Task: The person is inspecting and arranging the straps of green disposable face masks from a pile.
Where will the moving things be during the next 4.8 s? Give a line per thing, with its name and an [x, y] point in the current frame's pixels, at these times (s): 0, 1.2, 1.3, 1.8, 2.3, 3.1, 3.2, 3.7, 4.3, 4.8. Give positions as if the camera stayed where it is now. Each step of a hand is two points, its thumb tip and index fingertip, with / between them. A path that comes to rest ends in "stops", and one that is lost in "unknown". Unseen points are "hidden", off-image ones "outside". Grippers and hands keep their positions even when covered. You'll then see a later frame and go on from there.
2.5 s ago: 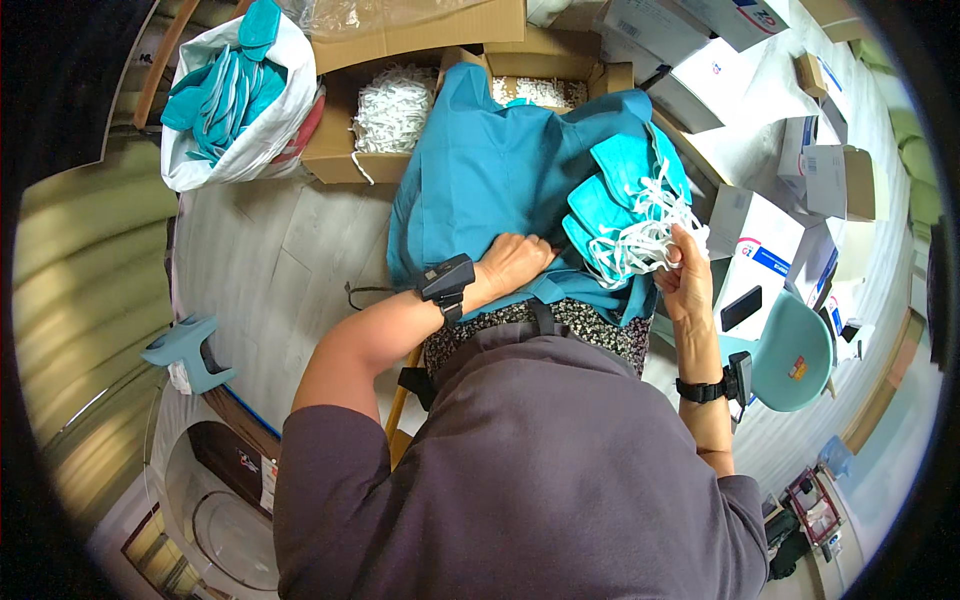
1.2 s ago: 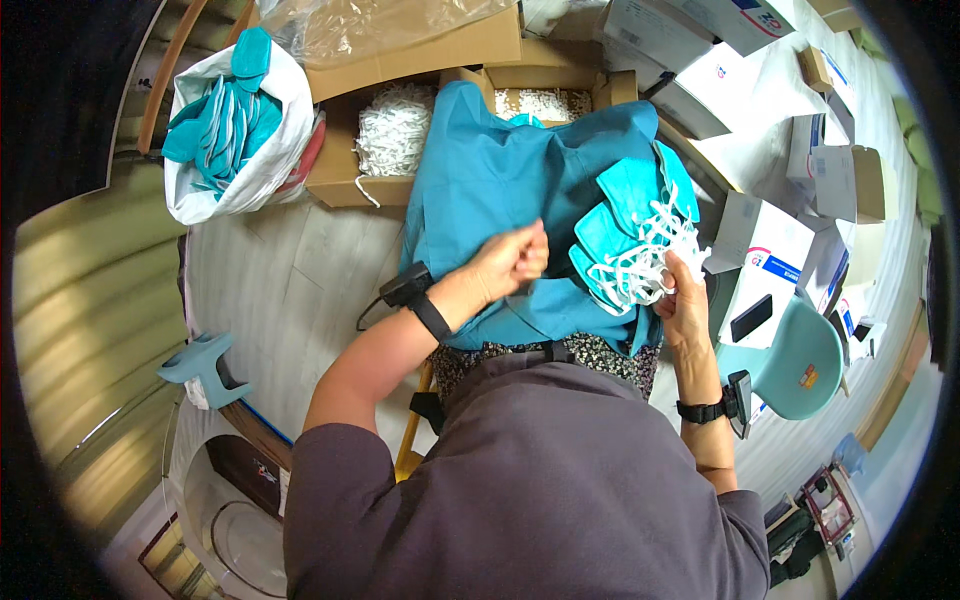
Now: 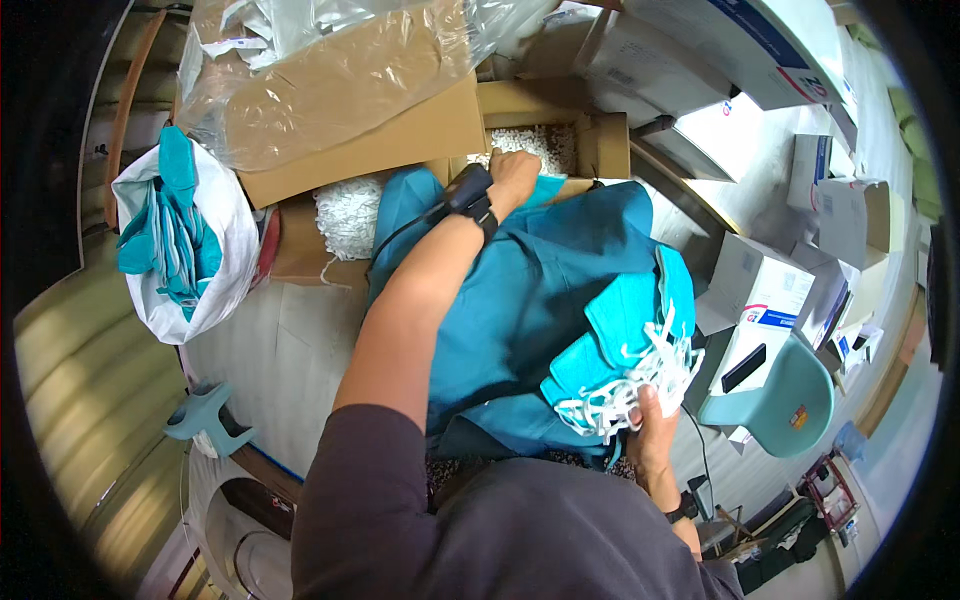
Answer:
bundle of teal masks with white straps: [627, 348] [606, 487] [618, 425] [612, 453] [717, 476] [652, 475] [653, 468] [607, 399] [612, 421] outside
teal face mask: [543, 189] [689, 402] [686, 402] [673, 423] hidden hidden hidden hidden hidden hidden
left hand: [525, 175]/[526, 172] [632, 468]/[632, 447] [629, 476]/[629, 459] [483, 463]/[502, 482] [624, 456]/[606, 466] [516, 497]/[484, 506] [514, 477]/[487, 488] [590, 272]/[607, 280] [571, 232]/[535, 140] [549, 539]/[535, 588]
right hand: [650, 386]/[652, 377] [712, 425]/[712, 401] [711, 423]/[711, 400] [719, 401]/[712, 375] [676, 427]/[668, 419] [678, 502]/[688, 460] [684, 488]/[693, 452] [657, 345]/[664, 377] [730, 326]/[704, 369] [587, 597]/[554, 585]

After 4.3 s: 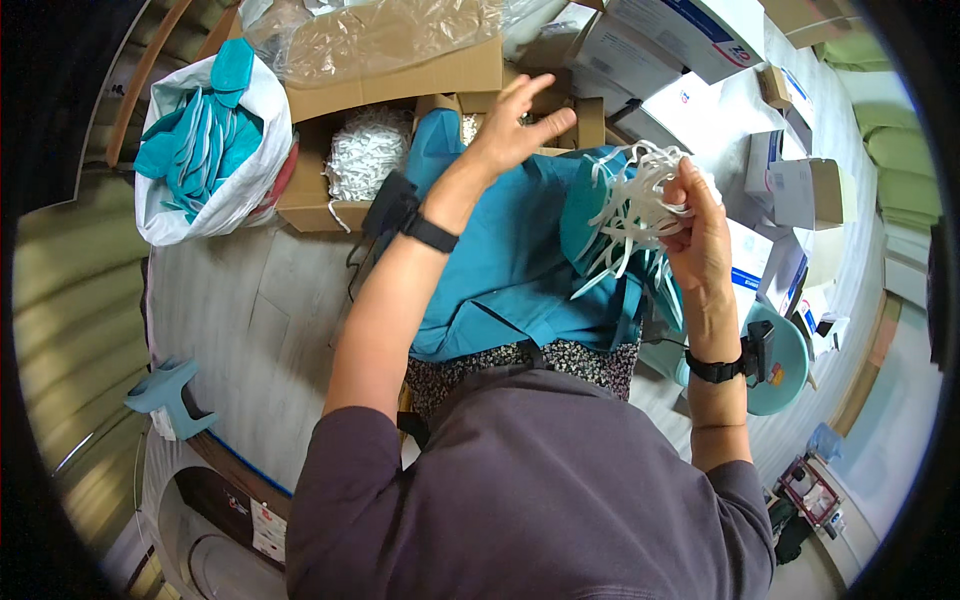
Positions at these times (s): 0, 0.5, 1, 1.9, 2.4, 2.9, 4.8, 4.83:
bundle of teal masks with white straps: [622, 217] [580, 328] [520, 270] [490, 249] [512, 255] [567, 295] stops
small stack of teal masks: hidden hidden hidden [543, 304] [644, 287] [614, 261] [508, 274] [509, 274]
left hand: [571, 121]/[542, 77] [594, 327]/[628, 151] [539, 233]/[542, 216] [492, 208]/[506, 189] [521, 214]/[520, 193] [566, 260]/[547, 243] [509, 272]/[494, 257] [512, 271]/[496, 252]
right hand: [691, 161]/[682, 200] [669, 184]/[635, 249] [593, 205]/[560, 204] [553, 319]/[558, 284] [671, 291]/[670, 274] [642, 273]/[638, 243] [569, 231]/[582, 212] [555, 240]/[570, 220]

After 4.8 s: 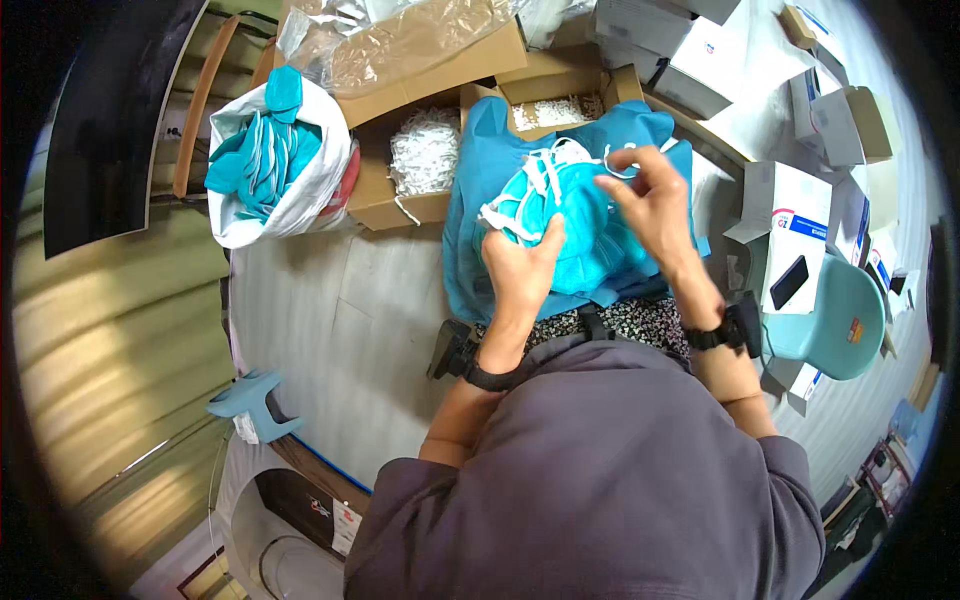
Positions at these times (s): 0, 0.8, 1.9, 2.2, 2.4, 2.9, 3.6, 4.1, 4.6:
small stack of teal masks: [558, 222] [574, 233] [519, 264] [536, 264] [544, 253] [565, 256] [554, 268] [556, 269] [535, 260]
left hand: [560, 218]/[543, 203] [572, 240]/[536, 205] [527, 279]/[511, 243] [548, 272]/[532, 218] [564, 275]/[548, 222] [591, 279]/[565, 228] [556, 284]/[525, 226] [568, 278]/[534, 224] [534, 273]/[495, 219]
right hand: [598, 186]/[609, 165] [637, 160]/[624, 176] [680, 188]/[680, 187] [604, 244]/[595, 228] [575, 262]/[578, 262] [595, 226]/[600, 245] [653, 183]/[650, 176] [586, 231]/[586, 225] [650, 194]/[641, 173]

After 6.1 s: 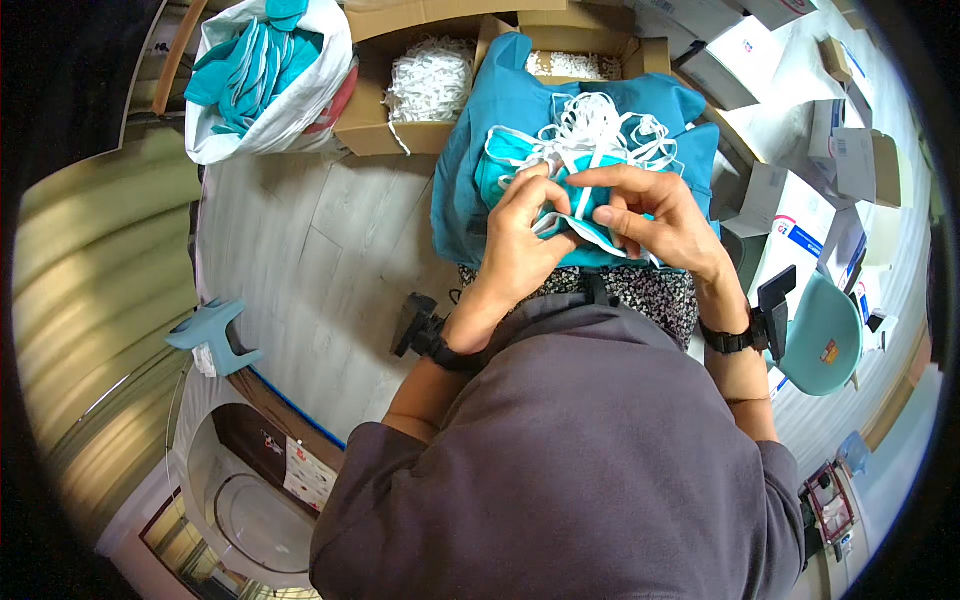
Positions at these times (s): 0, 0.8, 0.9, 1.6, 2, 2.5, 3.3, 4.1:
small stack of teal masks: [582, 222] [604, 246] [604, 246] [585, 227] [589, 229] [512, 229] [555, 233] [590, 242]
left hand: [579, 232]/[563, 205] [597, 257]/[601, 239] [598, 256]/[601, 239] [567, 253]/[566, 238] [574, 253]/[581, 236] [487, 263]/[489, 256] [557, 235]/[544, 210] [578, 247]/[579, 229]
right hand: [601, 211]/[583, 189] [603, 211]/[605, 217] [601, 210]/[605, 217] [641, 193]/[647, 199] [644, 181]/[645, 194] [693, 133]/[690, 147] [590, 229]/[586, 210] [619, 233]/[616, 222]

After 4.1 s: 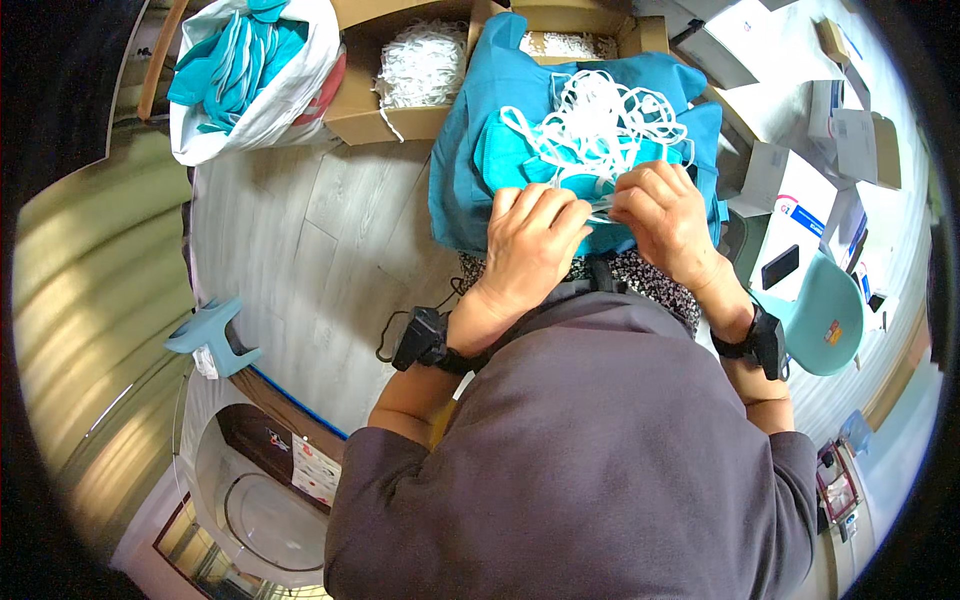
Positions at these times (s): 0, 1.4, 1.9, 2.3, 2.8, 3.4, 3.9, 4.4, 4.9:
small stack of teal masks: [597, 225] [612, 259] [607, 228] [598, 250] [598, 259] [610, 275] [604, 271] [606, 265] [600, 271]
left hand: [585, 230]/[586, 212] [592, 257]/[604, 245] [586, 228]/[587, 216] [564, 246]/[578, 244] [559, 258]/[580, 250] [549, 267]/[584, 268] [572, 284]/[585, 272] [573, 312]/[582, 306] [563, 311]/[580, 297]
right hand: [627, 215]/[624, 204] [661, 163]/[665, 149] [621, 207]/[617, 201] [684, 180]/[682, 175] [626, 226]/[622, 222] [594, 220]/[585, 194] [609, 190]/[617, 184] [653, 151]/[644, 136] [589, 242]/[600, 222]

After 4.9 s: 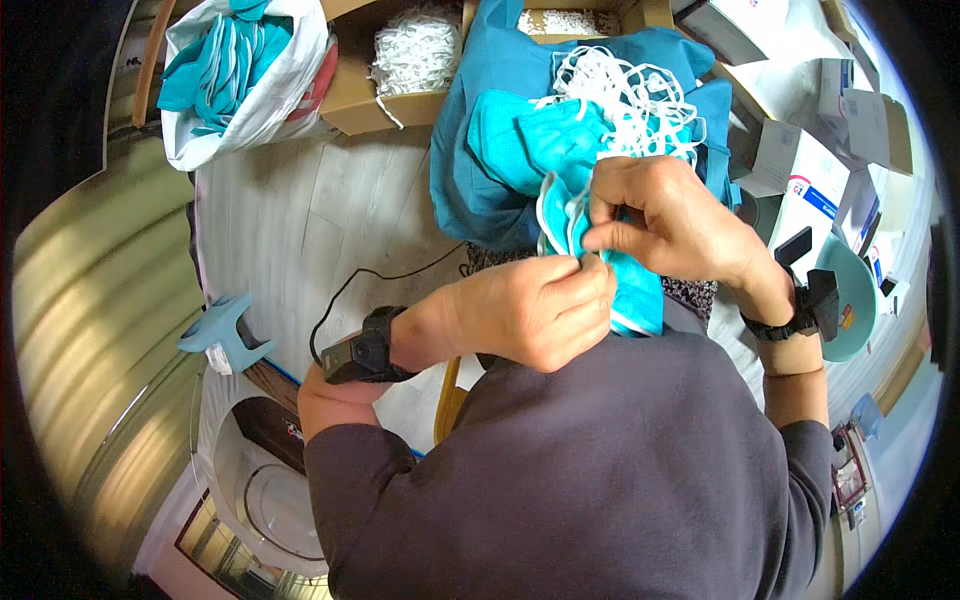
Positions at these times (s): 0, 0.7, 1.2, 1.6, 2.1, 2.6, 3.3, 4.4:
small stack of teal masks: [607, 267] [605, 237] [479, 115] [243, 61] [223, 54] stops
teal face mask: hidden hidden hidden hidden hidden [554, 128] [562, 173] [525, 157]
left hand: [570, 307]/[587, 293] [583, 312]/[593, 302] [452, 135]/[441, 118] [225, 83]/[231, 83] [429, 71]/[423, 63] [560, 144]/[550, 103] [551, 177]/[552, 134] [463, 130]/[471, 143]
right hand: [596, 235]/[607, 213] [618, 144]/[628, 140] [666, 94]/[665, 55] [676, 120]/[674, 95] [687, 125]/[685, 114] [606, 164]/[604, 128] [604, 202]/[605, 176] [701, 135]/[701, 128]

